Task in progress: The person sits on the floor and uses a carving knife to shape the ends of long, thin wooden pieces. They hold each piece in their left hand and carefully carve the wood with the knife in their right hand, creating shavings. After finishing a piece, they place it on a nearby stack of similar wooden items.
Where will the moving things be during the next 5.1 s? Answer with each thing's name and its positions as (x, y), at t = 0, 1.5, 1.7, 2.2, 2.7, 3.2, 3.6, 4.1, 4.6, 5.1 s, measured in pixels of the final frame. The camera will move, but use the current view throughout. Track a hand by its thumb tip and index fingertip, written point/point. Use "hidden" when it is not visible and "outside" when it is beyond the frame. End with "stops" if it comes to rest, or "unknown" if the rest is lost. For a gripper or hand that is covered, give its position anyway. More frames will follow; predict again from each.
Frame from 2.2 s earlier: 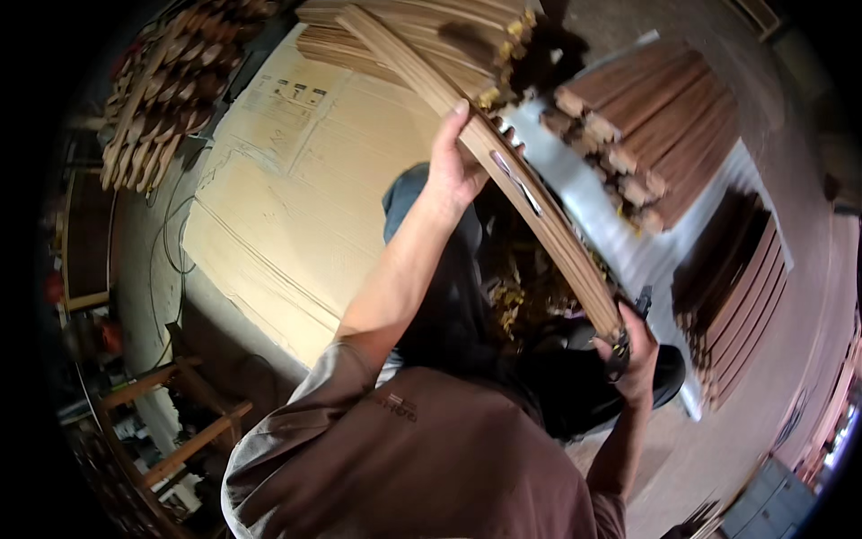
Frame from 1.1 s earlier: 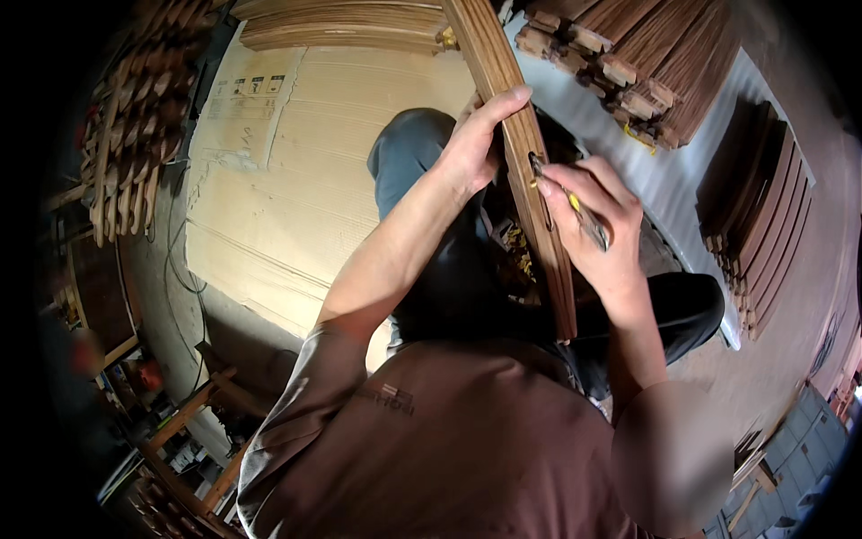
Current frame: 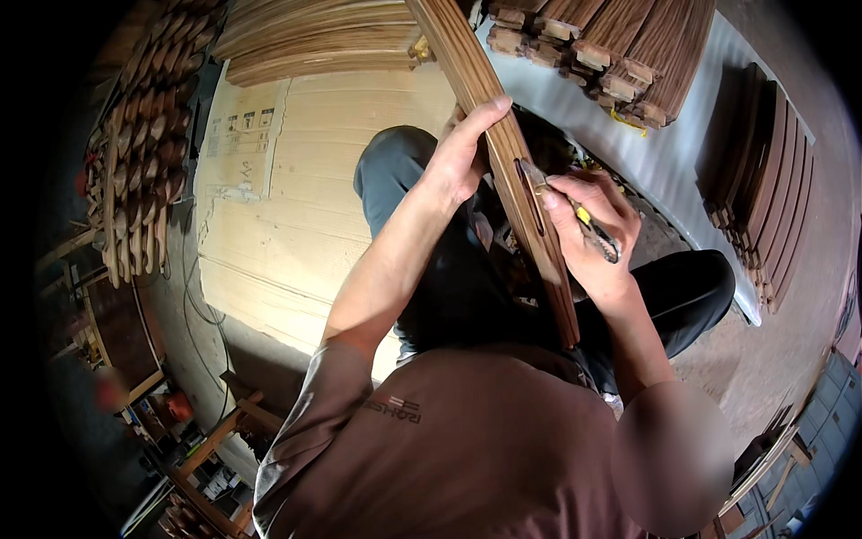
curved wooden slat: (506, 146) (516, 161) (517, 159) (510, 156) (465, 117) (431, 1) (417, 104) (390, 117) (401, 174) (404, 174)
metal utility knife with yellow slider: (576, 213) (576, 174) (592, 169) (605, 214) (723, 233) (729, 203) (643, 147) (579, 121) (577, 207) (555, 235)
small white paper scrap: (528, 186) (535, 192) (537, 188) (550, 221) (700, 86) hidden hidden hidden hidden hidden
strip of yellow tape: hidden hidden hidden hidden hidden hidden (587, 96) (530, 104) (532, 198) (535, 205)
left hand: (497, 99)/(501, 109) (512, 110)/(506, 106) (513, 110)/(507, 106) (499, 104)/(499, 109) (433, 57)/(450, 55) (426, 67)/(370, 2) (390, 133)/(382, 79) (359, 135)/(349, 85) (439, 168)/(468, 160) (467, 185)/(477, 172)
right hand: (547, 191)/(555, 179) (545, 170)/(549, 172) (556, 162)/(559, 172) (587, 210)/(587, 192) (696, 221)/(694, 213) (705, 181)/(697, 196) (614, 137)/(617, 113) (536, 118)/(542, 101) (547, 193)/(539, 187) (543, 228)/(540, 217)

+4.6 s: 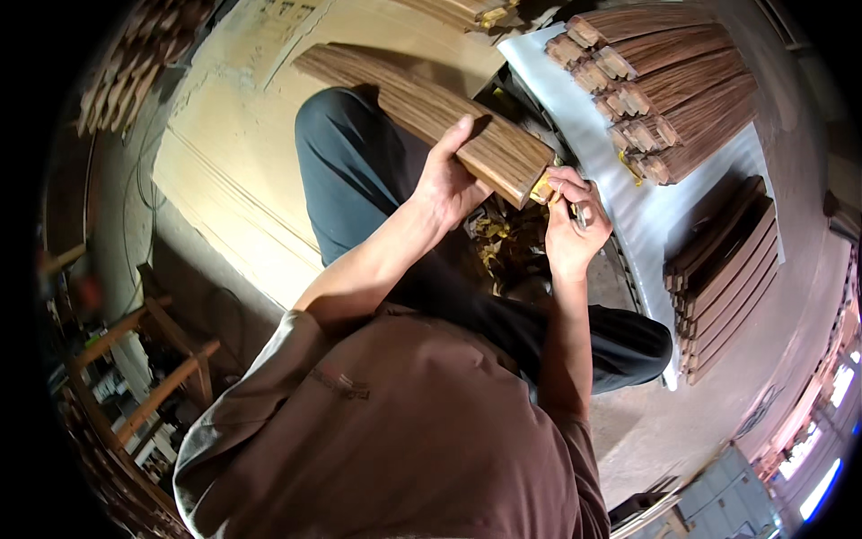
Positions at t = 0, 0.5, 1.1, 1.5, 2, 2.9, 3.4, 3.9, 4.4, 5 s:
metal utility knife with yellow slider: (579, 213) (547, 230) (576, 203) (566, 274) (587, 234) (577, 200) (532, 174) (571, 190) (545, 198) (592, 175)
strip of yellow tape: (541, 189) (539, 196) (543, 201) (526, 230) hidden hidden hidden hidden hidden hidden
left hand: (471, 124)/(493, 131) (483, 152)/(493, 147) (464, 158)/(485, 127) (465, 147)/(486, 124) (458, 145)/(482, 117) (460, 146)/(483, 119) (461, 148)/(480, 122) (460, 149)/(482, 123) (454, 150)/(479, 123) (449, 152)/(472, 133)
right hand: (556, 190)/(555, 181) (537, 220)/(540, 208) (565, 201)/(569, 200) (538, 272)/(535, 274) (575, 227)/(580, 224) (548, 189)/(556, 191) (526, 182)/(535, 190) (536, 181)/(542, 195) (523, 189)/(525, 197) (594, 176)/(598, 155)

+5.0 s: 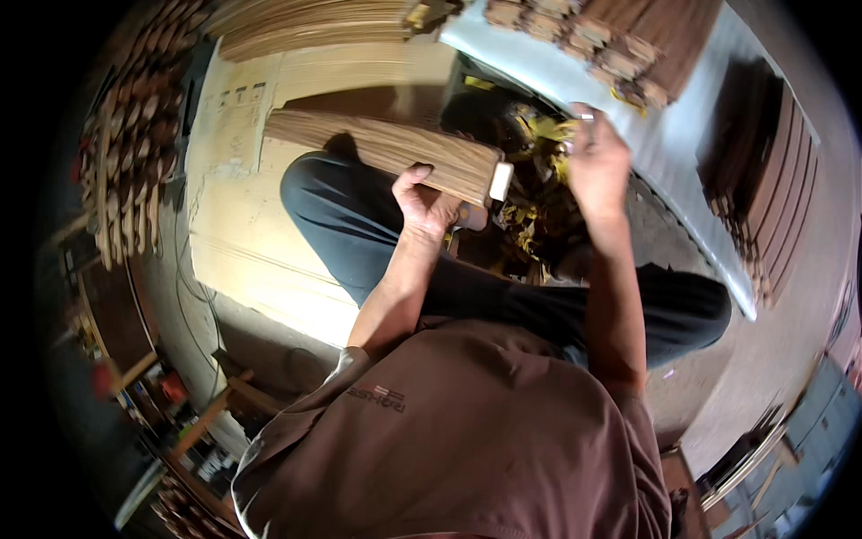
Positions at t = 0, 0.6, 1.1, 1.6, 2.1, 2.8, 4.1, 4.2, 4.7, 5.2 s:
curved wooden slat: (388, 147) (369, 140) (374, 137) (360, 114) (256, 91) (499, 159) (748, 150) (748, 150) (750, 139) (751, 143)
metal utility knife with yellow slider: (582, 132) (596, 177) (574, 158) (611, 187) (593, 178) (685, 157) (737, 191) (739, 189) (767, 145) hidden
left hand: (427, 168)/(447, 138) (414, 167)/(436, 126) (405, 163)/(434, 132) (372, 129)/(390, 100) (287, 198)/(315, 111) (275, 377)/(371, 305) (369, 131)/(364, 131) (368, 131)/(363, 131) (366, 128)/(367, 122) (367, 46)/(368, 56)
right hand: (584, 132)/(579, 109) (585, 177)/(591, 185) (562, 155)/(563, 147) (606, 188)/(606, 187) (587, 199)/(590, 190) (639, 178)/(640, 93) (723, 180)/(736, 203) (726, 179)/(739, 202) (761, 151)/(771, 170) (640, 193)/(651, 198)

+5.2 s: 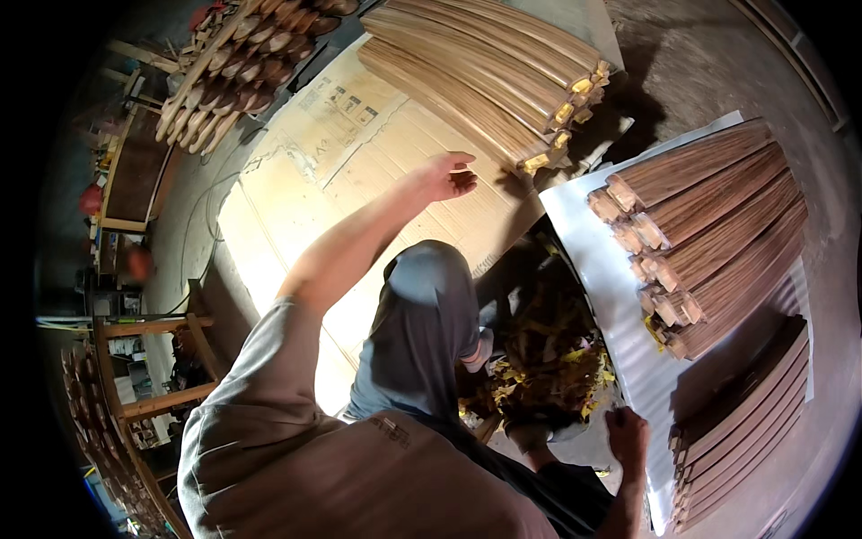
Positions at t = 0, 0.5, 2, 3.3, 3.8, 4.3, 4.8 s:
curved wooden slat: (451, 105) (454, 101) (479, 217) (455, 278) (468, 265) (457, 271) (448, 275)
metal utility knife with yellow slider: hidden hidden (539, 327) (592, 395) (490, 474) (566, 418) (546, 399)
strip of yellow tape: (536, 162) (537, 163) hidden (537, 374) (524, 395) (535, 358) (518, 360)
left hand: (474, 158)/(469, 165) (523, 147)/(519, 158) (489, 227)/(506, 232) (495, 293)/(508, 290) (513, 282)/(523, 278) (481, 282)/(505, 277) (462, 285)/(491, 277)
right hand: (614, 413)/(621, 420) (608, 392)/(617, 396) (502, 332)/(523, 332) (586, 377)/(589, 390) (482, 447)/(486, 457) (549, 413)/(561, 411) (518, 381)/(519, 376)

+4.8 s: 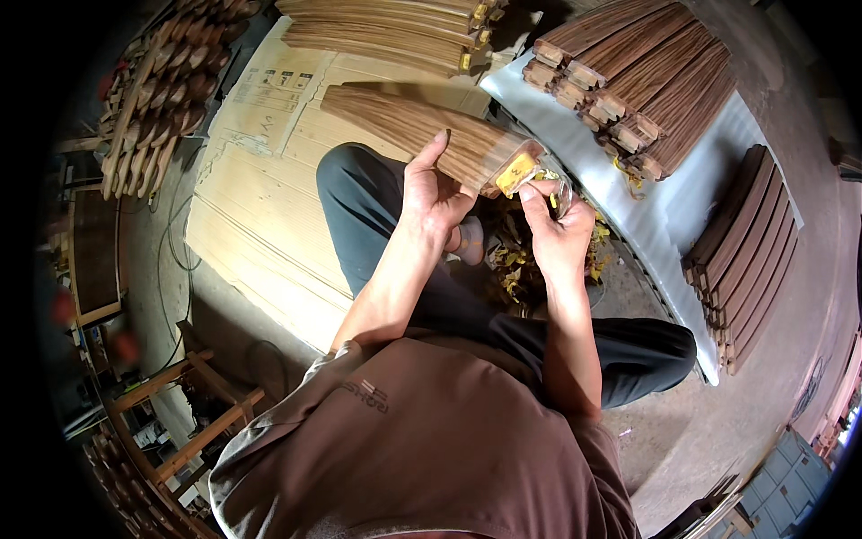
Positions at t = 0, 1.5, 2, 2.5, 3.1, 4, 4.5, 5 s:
curved wooden slat: (428, 132) (409, 164) (409, 165) (413, 163) (399, 161) stops
metal utility knife with yellow slider: (556, 198) (565, 189) (519, 250) (528, 254) (487, 253) (532, 210) (565, 246) (490, 272)
strip of yellow tape: (516, 172) (483, 236) (483, 239) (488, 235) (463, 231) (473, 230) stops
left hand: (443, 131)/(465, 129) (424, 193)/(458, 164) (428, 189)/(458, 166) (430, 186)/(460, 164) (413, 183)/(444, 160) (416, 186)/(448, 162) (418, 181)/(450, 160) (416, 179)/(448, 158)
right hand: (524, 189)/(523, 188) (566, 168)/(546, 164) (509, 243)/(517, 231) (511, 243)/(513, 234) (487, 230)/(470, 217) (533, 207)/(524, 196) (541, 230)/(550, 217) (485, 276)/(480, 263)

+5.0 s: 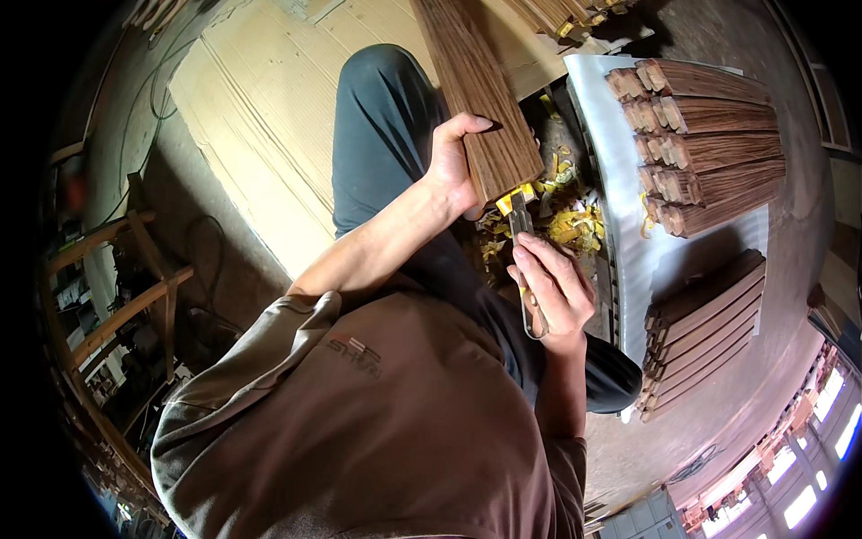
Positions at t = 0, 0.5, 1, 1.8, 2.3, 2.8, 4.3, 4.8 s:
curved wooden slat: (475, 85) (479, 89) (480, 89) (486, 80) (498, 65) (496, 75) hidden (544, 82)
metal utility knife with yellow slider: (527, 263) (554, 261) (577, 192) (573, 221) (584, 231) (628, 243) (703, 292) (663, 256)
strip of yellow tape: (513, 199) (520, 201) (520, 202) (530, 195) (554, 193) hidden hidden hidden
left hand: (484, 120)/(521, 116) (491, 125)/(526, 119) (492, 126)/(527, 119) (491, 113)/(537, 105) (523, 103)/(565, 100) (520, 124)/(559, 115) unknown
right hand: (517, 262)/(523, 250) (554, 241)/(560, 229) (532, 191)/(546, 192) (553, 209)/(559, 195) (548, 219)/(550, 207) (629, 238)/(632, 235) (706, 265)/(699, 259) (644, 225)/(656, 218)

